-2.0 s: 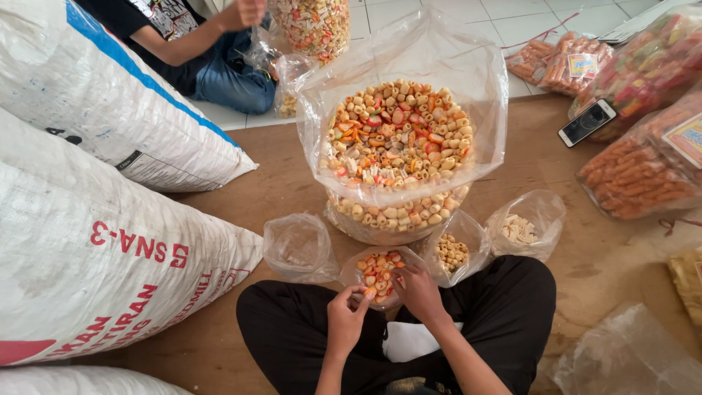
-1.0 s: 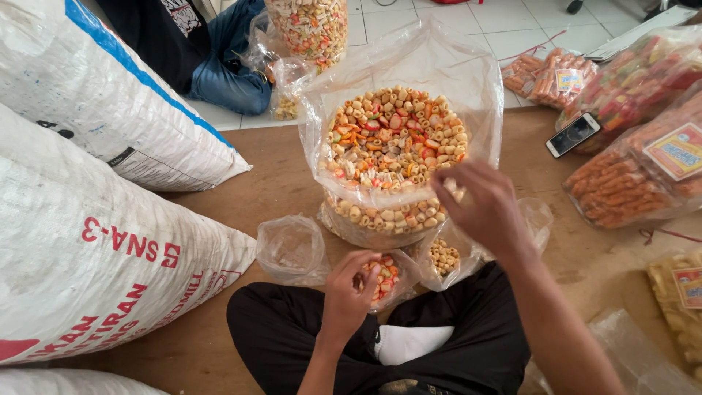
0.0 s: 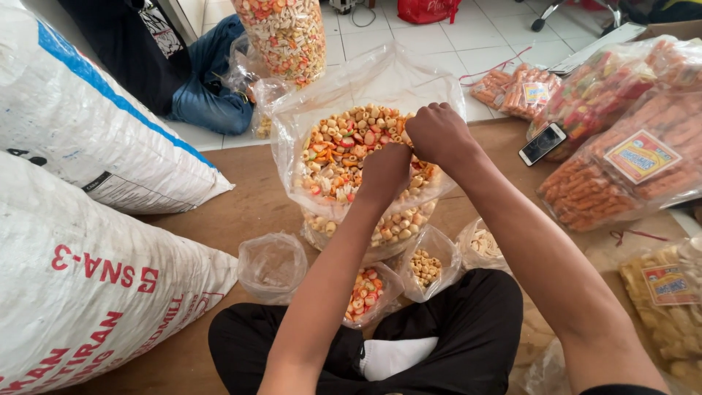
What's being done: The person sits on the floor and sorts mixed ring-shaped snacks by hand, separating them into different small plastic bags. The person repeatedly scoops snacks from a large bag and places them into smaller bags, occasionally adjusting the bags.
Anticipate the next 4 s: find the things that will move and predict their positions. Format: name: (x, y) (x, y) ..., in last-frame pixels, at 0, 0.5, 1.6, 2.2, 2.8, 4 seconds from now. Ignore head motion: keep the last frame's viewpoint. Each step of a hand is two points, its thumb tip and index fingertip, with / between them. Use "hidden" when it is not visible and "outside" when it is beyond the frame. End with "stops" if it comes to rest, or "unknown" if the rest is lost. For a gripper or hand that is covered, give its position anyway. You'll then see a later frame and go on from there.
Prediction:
left hand: (407, 169)/(407, 165) (410, 167)/(405, 163) (438, 278)/(436, 273) (422, 261)/(420, 251) (358, 235)/(360, 222) (351, 150)/(355, 154)
right hand: (418, 150)/(422, 139) (418, 150)/(425, 145) (458, 274)/(461, 267) (460, 252)/(457, 242) (378, 148)/(377, 148) (395, 145)/(396, 133)

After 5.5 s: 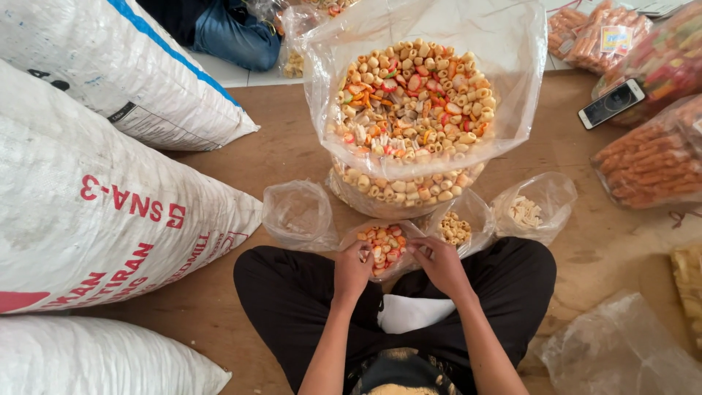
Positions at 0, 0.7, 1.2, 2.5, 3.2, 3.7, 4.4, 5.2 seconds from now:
white ridged snack piece: hidden hidden hidden (416, 120) (447, 244) (495, 229) (514, 223) hidden
left hand: (371, 254)/(371, 248) (380, 215)/(386, 207) (392, 135)/(398, 128) (412, 127)/(416, 114) (443, 249)/(447, 240) (494, 236)/(496, 228) (517, 233)/(518, 220) (521, 224)/(532, 211)
right hand: (410, 252)/(407, 244) (403, 137)/(405, 133) (399, 141)/(400, 137) (471, 139)/(479, 135) (523, 194)/(530, 193) (517, 227)/(513, 219) (528, 218)/(529, 214) (559, 194)/(557, 191)

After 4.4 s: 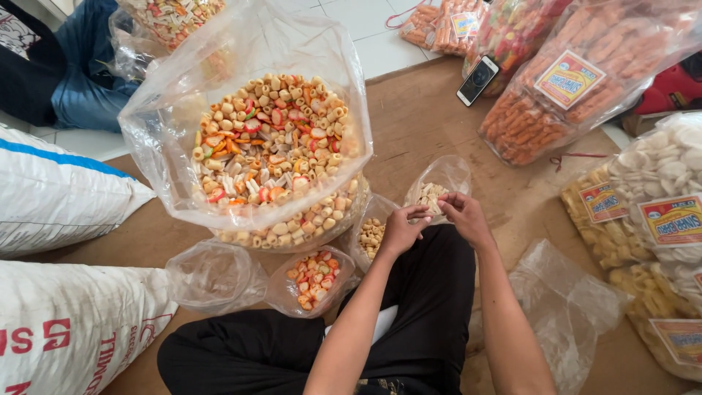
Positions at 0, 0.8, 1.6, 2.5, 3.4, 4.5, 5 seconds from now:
left hand: (431, 221)/(430, 208) (421, 217)/(427, 203) (243, 160)/(253, 148) (259, 170)/(272, 172) (423, 222)/(420, 214) (420, 220)/(422, 206) (270, 211)/(276, 194)
right hand: (438, 203)/(438, 199) (452, 176)/(451, 174) (287, 153)/(283, 151) (287, 150)/(280, 136) (460, 199)/(462, 197) (457, 195)/(458, 185) (316, 182)/(309, 167)

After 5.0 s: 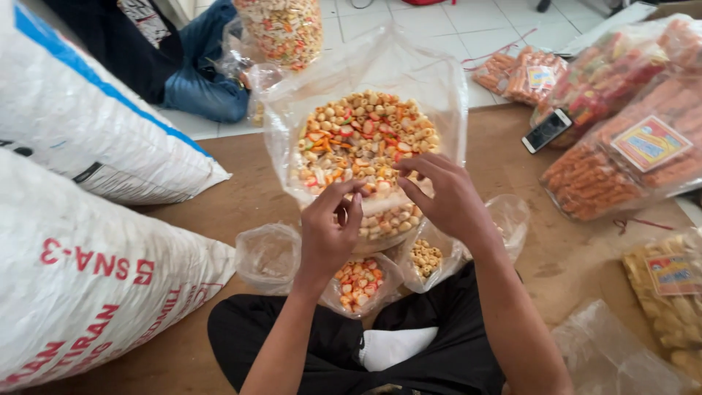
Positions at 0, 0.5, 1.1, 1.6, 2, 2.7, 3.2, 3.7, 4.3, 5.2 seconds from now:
white ridged snack piece: hidden hidden (317, 162) hidden hidden (389, 180) (470, 231) (471, 220) hidden hidden
white ridged snack piece: hidden hidden (356, 154) (373, 158) (390, 163) (425, 203) (495, 226) (509, 231) hidden hidden
left hand: (357, 196)/(366, 183) (330, 197)/(336, 185) (326, 162)/(334, 147) (323, 155)/(328, 161) (325, 158)/(327, 161) (405, 179)/(401, 177) (475, 231)/(471, 224) (481, 223)/(479, 216) (455, 236)/(458, 223) (319, 175)/(329, 185)
right hand: (397, 181)/(394, 168) (347, 171)/(349, 164) (359, 159)/(358, 150) (381, 162)/(378, 149) (396, 166)/(396, 154) (428, 208)/(435, 198) (495, 227)/(500, 222) (506, 229)/(510, 224) (511, 232)/(516, 225) (346, 176)/(343, 167)

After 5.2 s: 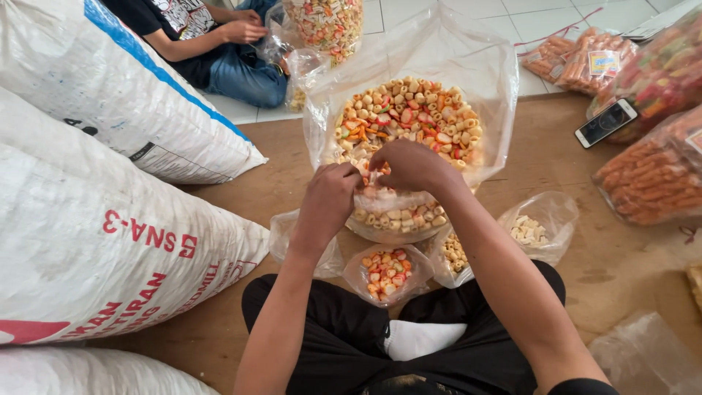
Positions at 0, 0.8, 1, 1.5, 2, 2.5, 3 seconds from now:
tan ring snack: hidden hidden hidden hidden (458, 196) (475, 255) (468, 262)
left hand: (351, 180)/(360, 190) (352, 180)/(358, 190) (353, 173)/(363, 178) (365, 167)/(373, 172) (372, 175)/(381, 179) (437, 221)/(440, 212) (457, 295)/(459, 287)
right hand: (378, 182)/(375, 172) (384, 182)/(383, 177) (396, 171)/(392, 165) (409, 157)/(409, 145) (451, 209)/(457, 190) (474, 261)/(477, 250) (467, 265)/(466, 255)

